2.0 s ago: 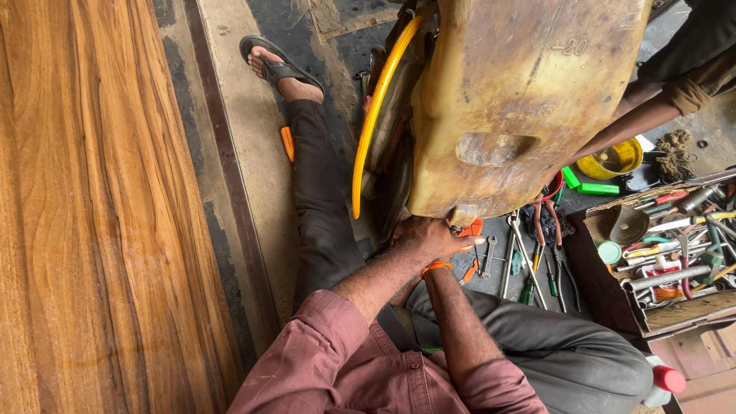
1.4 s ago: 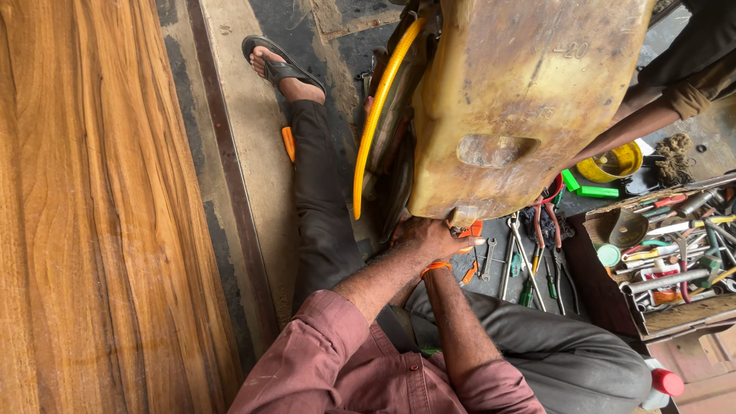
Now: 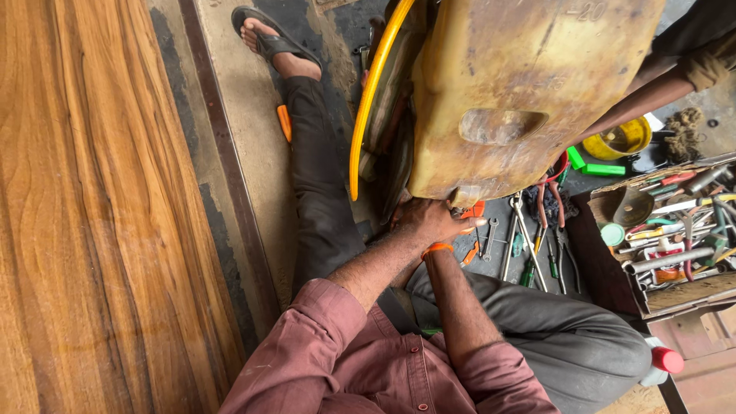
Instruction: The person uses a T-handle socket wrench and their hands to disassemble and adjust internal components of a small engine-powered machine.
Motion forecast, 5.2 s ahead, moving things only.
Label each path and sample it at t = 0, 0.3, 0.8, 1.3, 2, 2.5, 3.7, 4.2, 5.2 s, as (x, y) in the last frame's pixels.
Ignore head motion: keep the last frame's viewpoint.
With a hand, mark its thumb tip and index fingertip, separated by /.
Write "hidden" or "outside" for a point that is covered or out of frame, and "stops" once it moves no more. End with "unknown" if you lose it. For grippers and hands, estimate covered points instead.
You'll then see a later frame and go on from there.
engine sprayer with yellow tank: (500, 93) (500, 93) (500, 93) (496, 74) (497, 88) (481, 113) (477, 98) stops
small steel spanner: (490, 239) (490, 239) (490, 239) (490, 239) (490, 239) (490, 239) (497, 202) hidden hidden
left hand: (482, 225)/(459, 187) (482, 225)/(456, 188) (418, 217)/(399, 194) (416, 190)/(386, 168) (423, 186)/(399, 164) (415, 189)/(401, 170) (388, 205)/(382, 198) (388, 206)/(381, 199) (396, 200)/(393, 192)

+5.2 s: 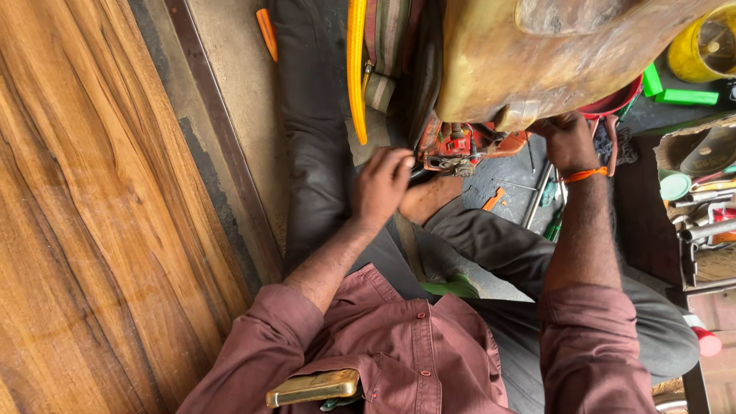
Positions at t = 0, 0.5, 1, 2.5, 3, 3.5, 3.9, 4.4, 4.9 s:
T-handle socket wrench: (568, 214) (568, 214) (568, 214) (568, 214) (568, 214) (557, 210) (556, 208) (607, 312) (561, 318)
engine sprayer with yellow tank: (535, 40) (535, 40) (535, 40) (568, 3) (540, 24) (525, 52) outside (540, 45) (559, 13)
left hand: (413, 162)/(409, 153) (497, 151)/(477, 128) (496, 128)/(473, 125) (452, 139)/(417, 112) (456, 129)/(421, 118) (448, 134)/(421, 121) (457, 137)/(425, 120) (469, 192)/(442, 178) (504, 200)/(514, 206)
right hand: (535, 125)/(526, 113) (532, 119)/(527, 108) (522, 113)/(522, 109) (535, 122)/(529, 120) (522, 111)/(524, 108) (553, 225)/(566, 229) (559, 228)/(568, 228) (596, 303)/(597, 285) (527, 290)/(528, 260)

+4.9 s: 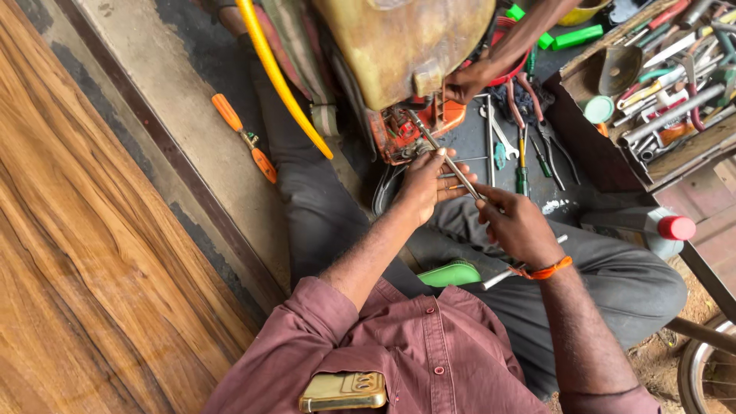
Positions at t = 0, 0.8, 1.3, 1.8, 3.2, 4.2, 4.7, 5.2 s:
T-handle socket wrench: (465, 182) (462, 175) (467, 174) (466, 167) (463, 167) (461, 168) (471, 174) (435, 205)
left hand: (441, 150)/(454, 153) (429, 139)/(439, 145) (431, 139)/(440, 145) (455, 147)/(469, 161) (443, 140)/(456, 155) (445, 140)/(456, 154) (456, 151)/(471, 170) (428, 176)/(447, 185)
right hand: (480, 205)/(475, 185) (518, 236)/(505, 183) (508, 227)/(513, 202) (522, 229)/(501, 229) (525, 213)/(524, 210) (490, 210)/(494, 177) (510, 230)/(516, 207) (460, 264)/(467, 241)

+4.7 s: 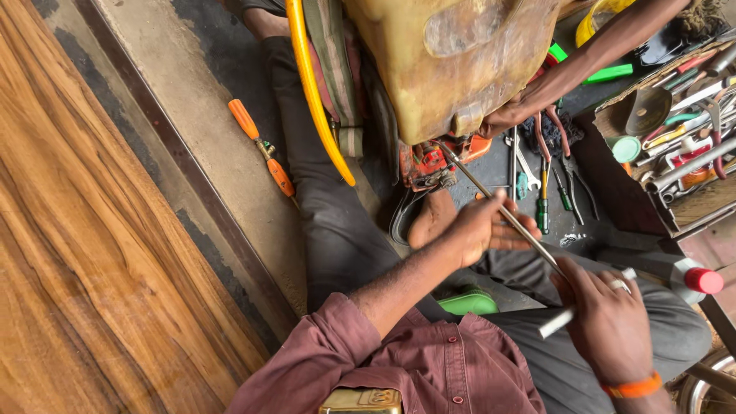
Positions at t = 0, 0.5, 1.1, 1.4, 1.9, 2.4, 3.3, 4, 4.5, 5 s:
T-handle socket wrench: (513, 221) (472, 249) (458, 241) (472, 242) (453, 242) (460, 240) (465, 239) (466, 235) (470, 234) (465, 238)
left hand: (493, 189)/(508, 211) (463, 214)/(481, 224) (448, 194)/(470, 201) (468, 221)/(482, 235) (460, 224)/(465, 241) (465, 225)/(470, 240) (465, 219)/(471, 235) (466, 209)/(473, 225) (463, 210)/(470, 227) (453, 207)/(467, 226)
right hand: (555, 286)/(561, 262) (499, 319)/(507, 294) (483, 313)/(481, 272) (513, 289)/(478, 278) (505, 333)/(502, 294) (480, 352)/(480, 325) (507, 339)/(506, 295) (479, 366)/(462, 321) (508, 307)/(511, 289) (481, 307)/(493, 264)

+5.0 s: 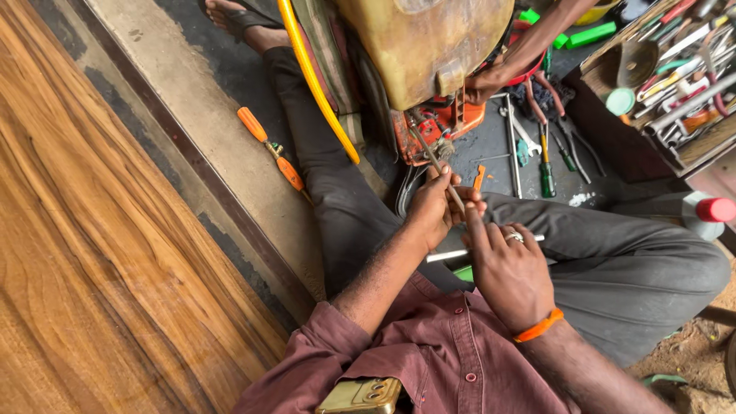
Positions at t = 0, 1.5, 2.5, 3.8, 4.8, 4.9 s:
left hand: (440, 167)/(455, 182) (435, 161)/(455, 175) (412, 124)/(387, 125) (432, 158)/(452, 171) (424, 157)/(454, 161) (424, 157)/(453, 161)
right hand: (468, 244)/(472, 201) (491, 239)/(527, 202) (463, 230)/(461, 240) (446, 237)/(453, 244) (469, 256)/(467, 216) (469, 254)/(468, 214)

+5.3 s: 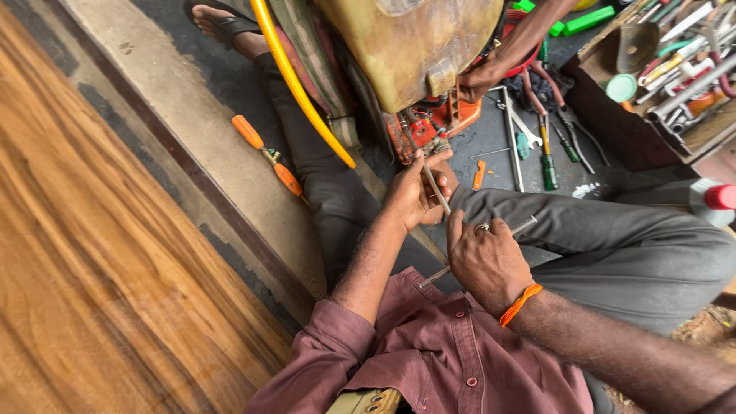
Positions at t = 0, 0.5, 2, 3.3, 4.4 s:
T-handle socket wrench: (439, 194) (438, 198) (491, 162) (478, 164) (474, 164)
engine sprayer with yellow tank: (414, 38) (414, 38) (414, 38) (401, 38) (398, 40)
left hand: (418, 151)/(451, 156) (423, 154)/(452, 160) (448, 132)/(467, 137) (401, 122)/(388, 125) (400, 122)/(388, 123)
right hand: (468, 248)/(463, 210) (442, 248)/(457, 233) (544, 208)/(524, 168) (507, 197)/(514, 208) (515, 198)/(510, 220)

